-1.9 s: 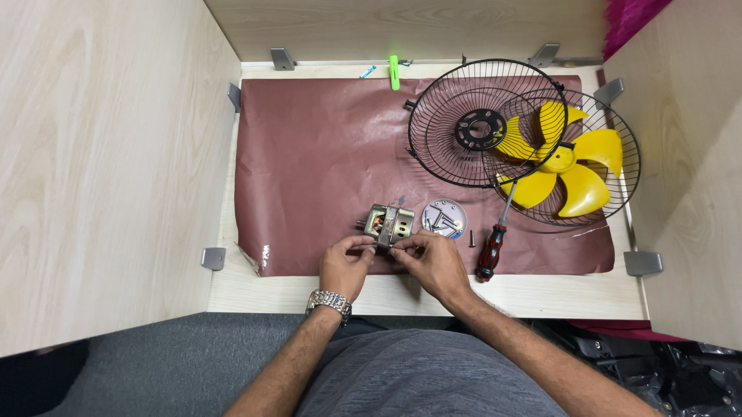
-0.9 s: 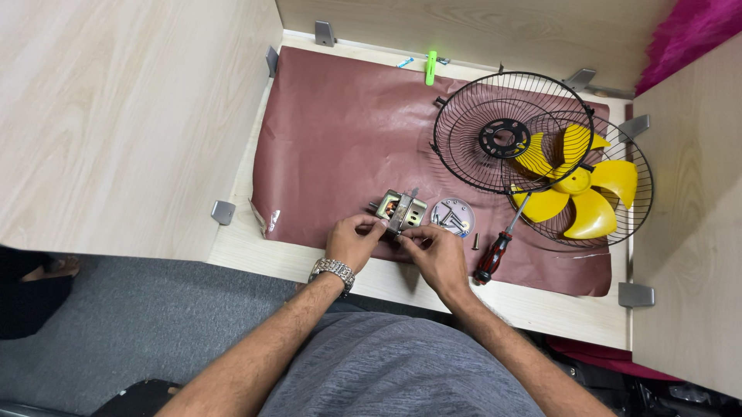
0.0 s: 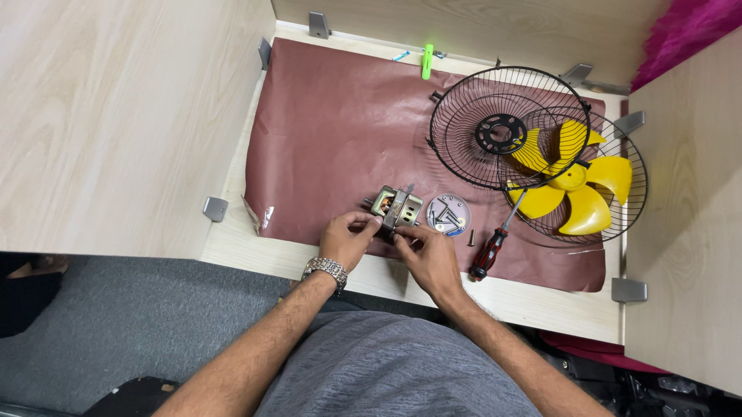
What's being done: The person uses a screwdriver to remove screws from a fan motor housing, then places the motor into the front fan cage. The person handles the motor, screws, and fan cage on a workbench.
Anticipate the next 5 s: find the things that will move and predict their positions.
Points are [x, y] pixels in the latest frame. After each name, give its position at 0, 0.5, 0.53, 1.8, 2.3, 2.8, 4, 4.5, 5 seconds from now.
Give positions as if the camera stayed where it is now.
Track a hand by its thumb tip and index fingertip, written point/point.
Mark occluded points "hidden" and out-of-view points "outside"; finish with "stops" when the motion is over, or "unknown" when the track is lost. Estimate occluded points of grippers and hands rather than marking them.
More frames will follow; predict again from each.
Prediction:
left hand: [376, 224]/[373, 226] [377, 221]/[368, 209] [377, 222]/[369, 207] [376, 234]/[385, 205] stops

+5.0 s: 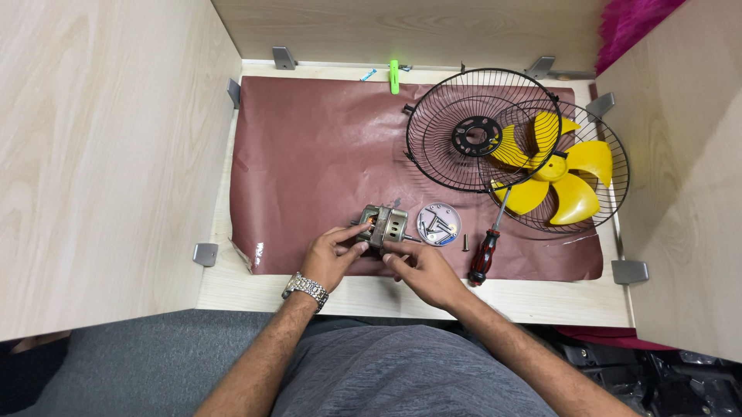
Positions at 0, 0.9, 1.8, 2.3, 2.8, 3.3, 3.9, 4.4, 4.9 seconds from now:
red and black screwdriver: [488, 244] [488, 244] [488, 244] [493, 244] [498, 250] [470, 264] [450, 294] [453, 282] [466, 269]
left hand: [367, 247]/[369, 223] [365, 243]/[368, 222] [368, 245]/[371, 223] [370, 246]/[372, 224] [368, 246]/[370, 224] [363, 247]/[365, 224] [365, 240]/[366, 219] [382, 246]/[365, 220] [380, 245]/[364, 225]
right hand: [386, 260]/[383, 244] [388, 276]/[382, 243] [426, 244]/[423, 239] [463, 246]/[488, 223] [494, 231]/[508, 211] [453, 261]/[446, 246] [441, 299]/[433, 273] [469, 324]/[447, 272] [478, 272]/[481, 270]

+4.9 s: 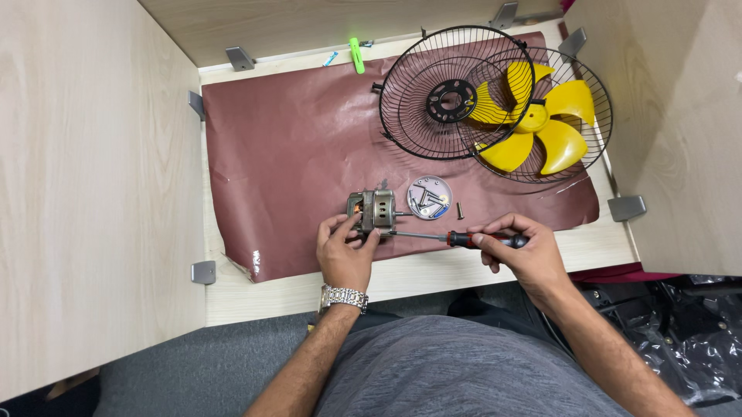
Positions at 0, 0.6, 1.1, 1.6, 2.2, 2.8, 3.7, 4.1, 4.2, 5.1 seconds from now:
red and black screwdriver: [466, 240] [451, 235] [454, 231] [447, 226] [451, 217] [452, 224] [453, 224] [453, 226] [453, 227] [451, 220]
left hand: [378, 231]/[358, 213] [359, 230]/[356, 225] [362, 230]/[349, 208] [360, 231]/[346, 214] [361, 232]/[347, 215] [360, 232]/[346, 216] [360, 233]/[347, 216] [362, 233]/[348, 206] [362, 233]/[348, 206] [362, 239]/[362, 201]
right hand: [479, 240]/[482, 236] [465, 232]/[467, 223] [469, 229]/[470, 214] [472, 212]/[473, 198] [480, 208]/[482, 204] [480, 215]/[484, 215] [488, 222]/[483, 215] [485, 219]/[477, 233] [484, 220]/[479, 233] [475, 218]/[479, 225]

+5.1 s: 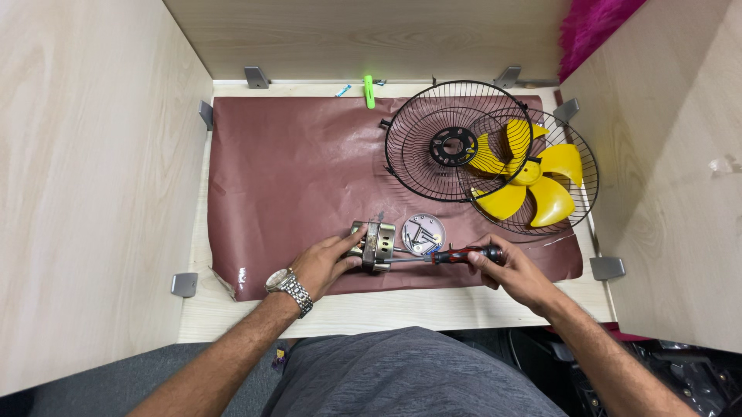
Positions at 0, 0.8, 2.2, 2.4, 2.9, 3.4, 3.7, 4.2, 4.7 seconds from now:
left hand: [359, 265]/[364, 227] [355, 266]/[355, 249] [363, 268]/[365, 257] [363, 269]/[364, 257] [362, 269]/[366, 261] [361, 270]/[362, 261] [354, 263]/[361, 260] [356, 267]/[360, 263] [356, 271]/[356, 266]
right hand: [471, 256]/[474, 263] [471, 273]/[469, 260] [473, 257]/[479, 264] [473, 258]/[477, 268] [471, 265]/[468, 253] [471, 269]/[468, 258] [475, 265]/[468, 251] [475, 271]/[468, 249] [470, 273]/[463, 249]

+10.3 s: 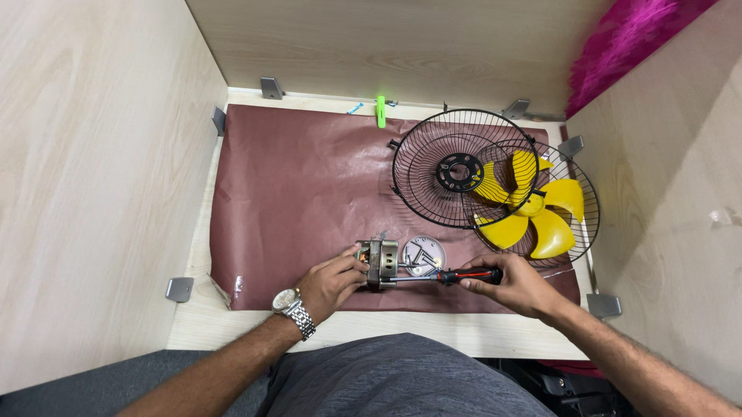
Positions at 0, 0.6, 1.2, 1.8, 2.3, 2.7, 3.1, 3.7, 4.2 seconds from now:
metal fan motor: [377, 263] [377, 263] [381, 266] [381, 258] [364, 249] [381, 246] [369, 253] stops
red and black screwdriver: [452, 276] [453, 272] [452, 272] [469, 284] [483, 285] [477, 276] stops
left hand: [361, 283]/[359, 280] [362, 286]/[361, 280] [361, 285]/[364, 276] [403, 283]/[372, 234] [362, 242]/[356, 234] [379, 244]/[369, 222] [363, 245]/[354, 228] stops
right hand: [464, 288]/[464, 277] [465, 288]/[462, 269] [463, 283]/[467, 275] [477, 299]/[474, 297] [484, 299]/[491, 292] [479, 290]/[493, 281] [474, 291]/[487, 280] [477, 292]/[490, 275] [498, 210]/[501, 211]

